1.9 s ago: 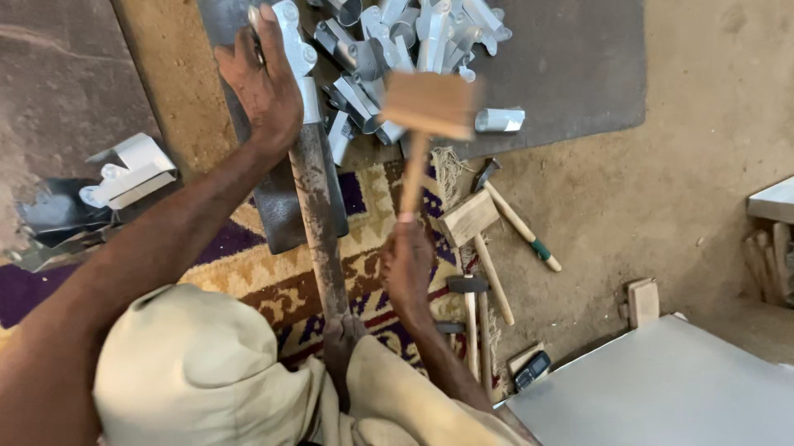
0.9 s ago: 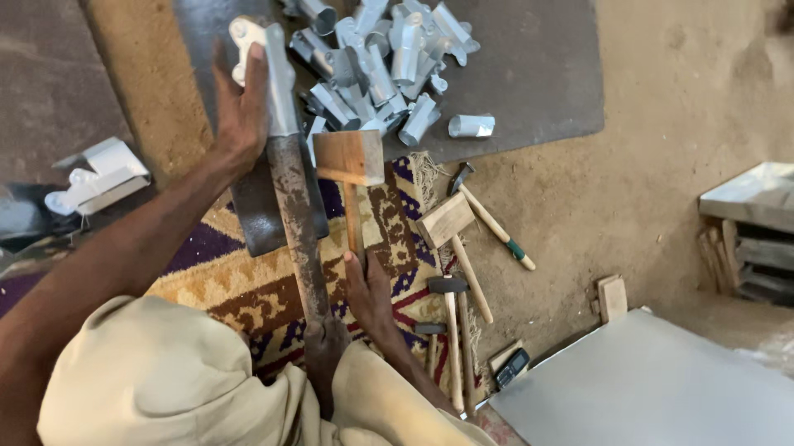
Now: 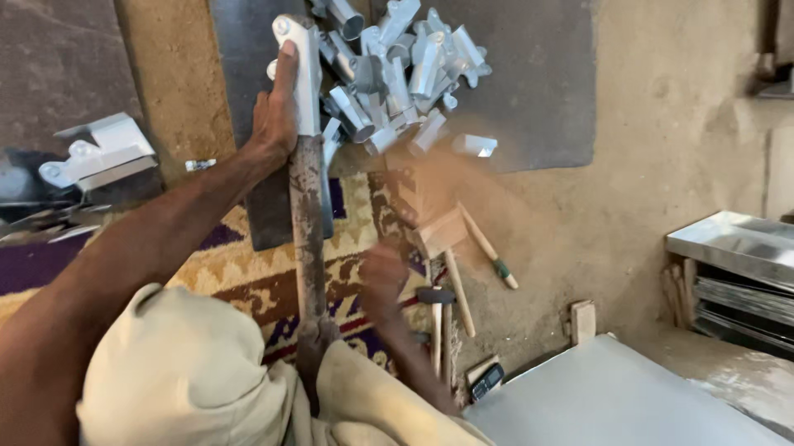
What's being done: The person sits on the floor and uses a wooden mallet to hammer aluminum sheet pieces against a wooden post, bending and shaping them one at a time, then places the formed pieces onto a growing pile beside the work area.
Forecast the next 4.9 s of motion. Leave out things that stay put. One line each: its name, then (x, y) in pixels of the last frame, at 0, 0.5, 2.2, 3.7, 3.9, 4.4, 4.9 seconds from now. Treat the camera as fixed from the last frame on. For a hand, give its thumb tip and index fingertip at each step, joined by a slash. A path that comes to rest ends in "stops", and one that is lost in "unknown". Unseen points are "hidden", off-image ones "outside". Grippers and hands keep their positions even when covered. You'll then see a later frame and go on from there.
wooden mallet: (453, 211) (387, 231) (385, 235) (390, 227) (396, 191) (539, 214) (377, 127)
lobed aluminum sheet piece: (303, 74) outside hidden hidden hidden hidden hidden
lobed aluminum sheet piece: (105, 152) (105, 152) (105, 152) (290, 133) (289, 132) (292, 136) (300, 134)
left hand: (286, 56)/(300, 78) outside (188, 55)/(147, 23) (292, 74)/(285, 79) (246, 31)/(284, 88) (250, 44)/(243, 72) (257, 44)/(234, 57)
right hand: (383, 242)/(372, 247) (366, 278)/(359, 287) (362, 290)/(358, 302) (379, 271)/(371, 294) (376, 258)/(370, 274) (424, 226)/(392, 241) (379, 214)/(363, 231)

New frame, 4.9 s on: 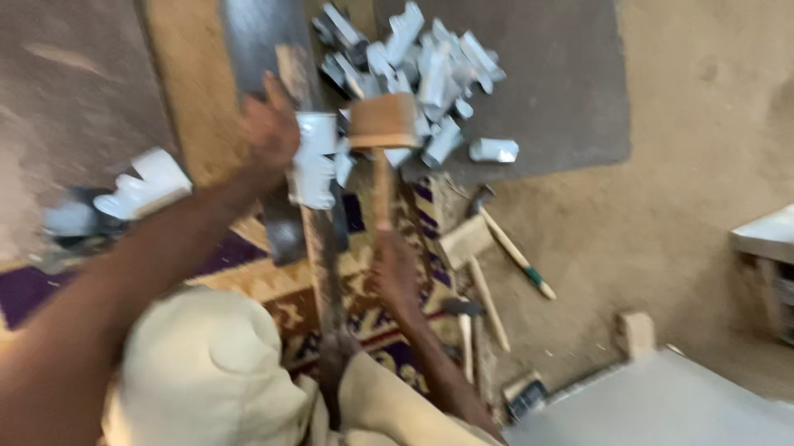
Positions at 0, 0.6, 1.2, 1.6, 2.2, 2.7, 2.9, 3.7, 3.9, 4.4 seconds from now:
wooden mallet: (382, 142) (487, 162) (415, 146) (424, 130) (486, 146) (369, 124) (359, 141) (383, 249) (382, 249) (393, 223)
lobed aluminum sheet piece: (314, 156) (318, 160) (312, 160) (313, 155) (312, 152) (307, 137) (310, 136) (279, 54) (211, 27) (314, 126)
left hand: (269, 78)/(251, 92) (273, 75)/(274, 106) (269, 79)/(260, 102) (263, 81)/(264, 97) (265, 52)/(280, 85) (263, 46)/(314, 61) (272, 51)/(335, 76) (263, 85)/(280, 70) (231, 41)/(203, 25) (297, 87)/(293, 85)
right hand: (390, 227)/(376, 245) (409, 221)/(390, 247) (403, 238)/(386, 255) (393, 228)/(379, 242) (415, 231)/(389, 241) (377, 226)/(370, 236) (373, 226)/(375, 241) (384, 313)/(389, 318) (382, 313)/(387, 318) (389, 289)/(383, 302)

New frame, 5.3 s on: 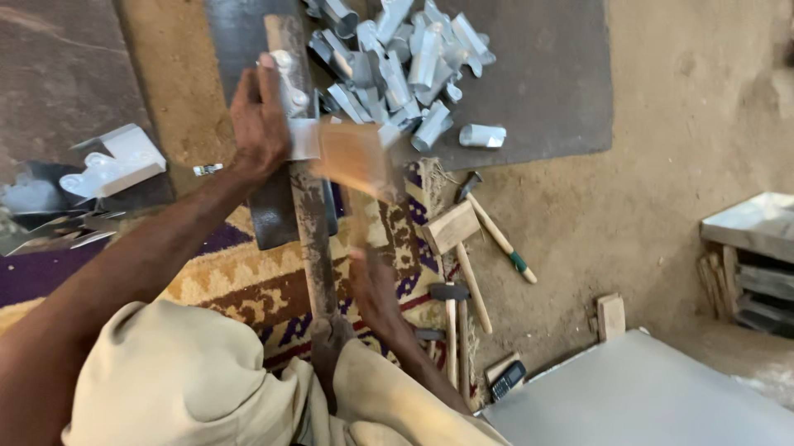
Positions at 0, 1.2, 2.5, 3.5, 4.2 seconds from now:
wooden mallet: (355, 173) (459, 166) (384, 153) (390, 168) (411, 182)
lobed aluminum sheet piece: (294, 109) (305, 88) (296, 87) (300, 76) (297, 85)
left hand: (262, 62)/(276, 79) (275, 55)/(291, 74) (276, 61)/(254, 34) (268, 43)/(288, 35) (276, 63)/(309, 96)
right hand: (356, 251)/(357, 271) (401, 240)/(385, 244) (378, 231)/(364, 246) (373, 250)/(366, 262) (396, 248)/(376, 246)

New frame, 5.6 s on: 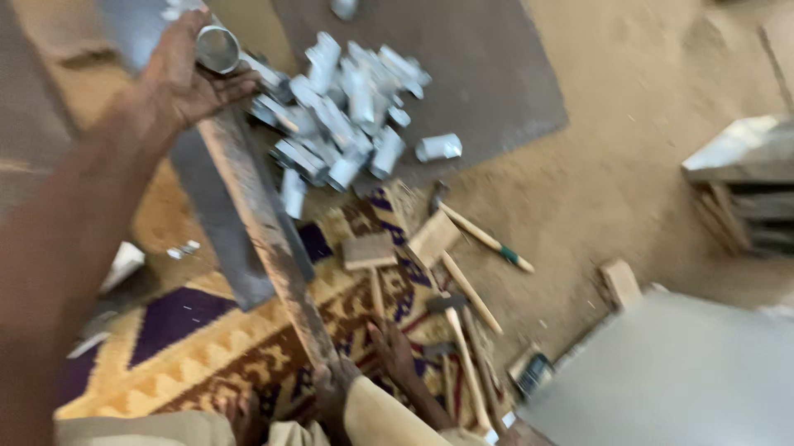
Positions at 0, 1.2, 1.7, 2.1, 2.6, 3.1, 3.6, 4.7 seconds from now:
wooden mallet: (371, 263) (368, 269) (369, 265) (370, 264) (347, 226) (299, 171) (367, 125) (338, 164)
lobed aluminum sheet piece: (216, 48) hidden hidden (291, 67) stops
lobed aluminum sheet piece: (122, 264) (122, 264) (94, 217) (228, 192) (243, 200) (250, 200) (264, 195) (260, 204)
left hand: (201, 8)/(240, 48) (180, 199)/(129, 149) (82, 212)/(81, 219) (222, 159)/(202, 147) (174, 129)/(187, 136) (192, 134)/(186, 140) (191, 131)/(192, 148) (186, 140)/(221, 158)
right hand: (371, 323)/(372, 322) (366, 331)/(370, 340) (365, 328)/(371, 337) (367, 320)/(376, 337) (352, 292)/(357, 306) (333, 238)/(327, 258) (370, 231)/(356, 251) (356, 245)/(350, 269)

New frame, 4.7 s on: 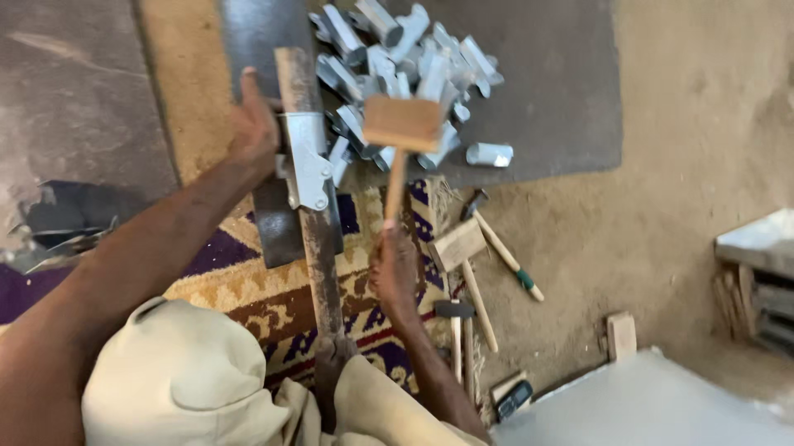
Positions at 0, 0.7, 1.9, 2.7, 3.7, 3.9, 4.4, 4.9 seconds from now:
wooden mallet: (401, 141) (356, 139) (378, 238) (377, 232) (501, 180) (374, 197) (410, 179) (428, 165)
lobed aluminum sheet piece: (306, 159) (307, 152) (305, 149) (294, 125) (307, 140) (304, 140) (312, 119) (310, 114)
left hand: (253, 71)/(280, 100) (260, 74)/(271, 101) (273, 99)/(251, 67) (276, 94)/(276, 95) (279, 92)/(282, 120) (276, 97)/(287, 112) (292, 82)/(284, 89) (286, 101)/(280, 70)
right hand: (395, 230)/(381, 251) (371, 226)/(361, 243) (375, 302)/(375, 289) (377, 296)/(373, 302) (412, 278)/(395, 288) (376, 269)/(369, 286) (401, 270)/(386, 279) (407, 254)/(391, 270)

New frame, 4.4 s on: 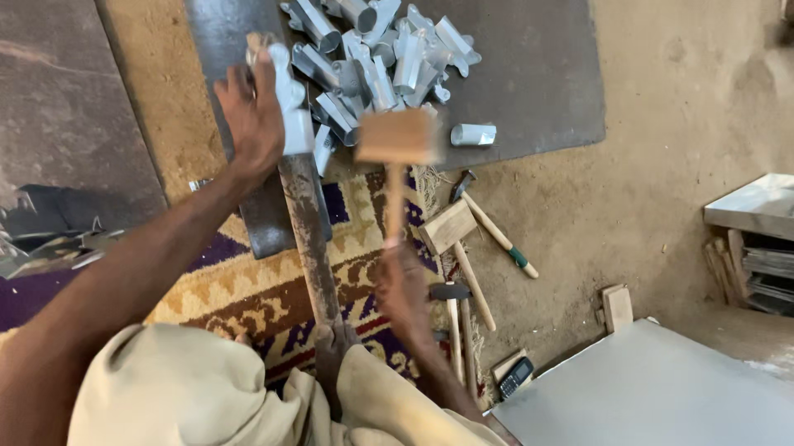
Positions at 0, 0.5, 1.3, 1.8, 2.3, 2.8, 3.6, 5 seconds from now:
wooden mallet: (396, 155) (413, 139) (423, 142) (352, 158) (350, 161) (348, 156) (376, 170) (439, 153)
lobed aluminum sheet piece: (290, 99) (288, 94) (287, 112) (286, 114) (282, 111) (284, 84) (281, 98) (286, 102)
left hand: (266, 62)/(260, 72) (262, 83)/(253, 50) (258, 79)/(260, 84) (262, 88)/(252, 71) (261, 77)/(257, 72) (258, 59)/(245, 43) (267, 80)/(260, 80) (263, 83)/(285, 107)
right hand: (395, 248)/(380, 259) (399, 231)/(385, 250) (385, 237)/(371, 255) (367, 238)/(360, 256) (356, 235)/(348, 248) (366, 234)/(353, 243) (377, 251)/(370, 259) (400, 235)/(388, 246)

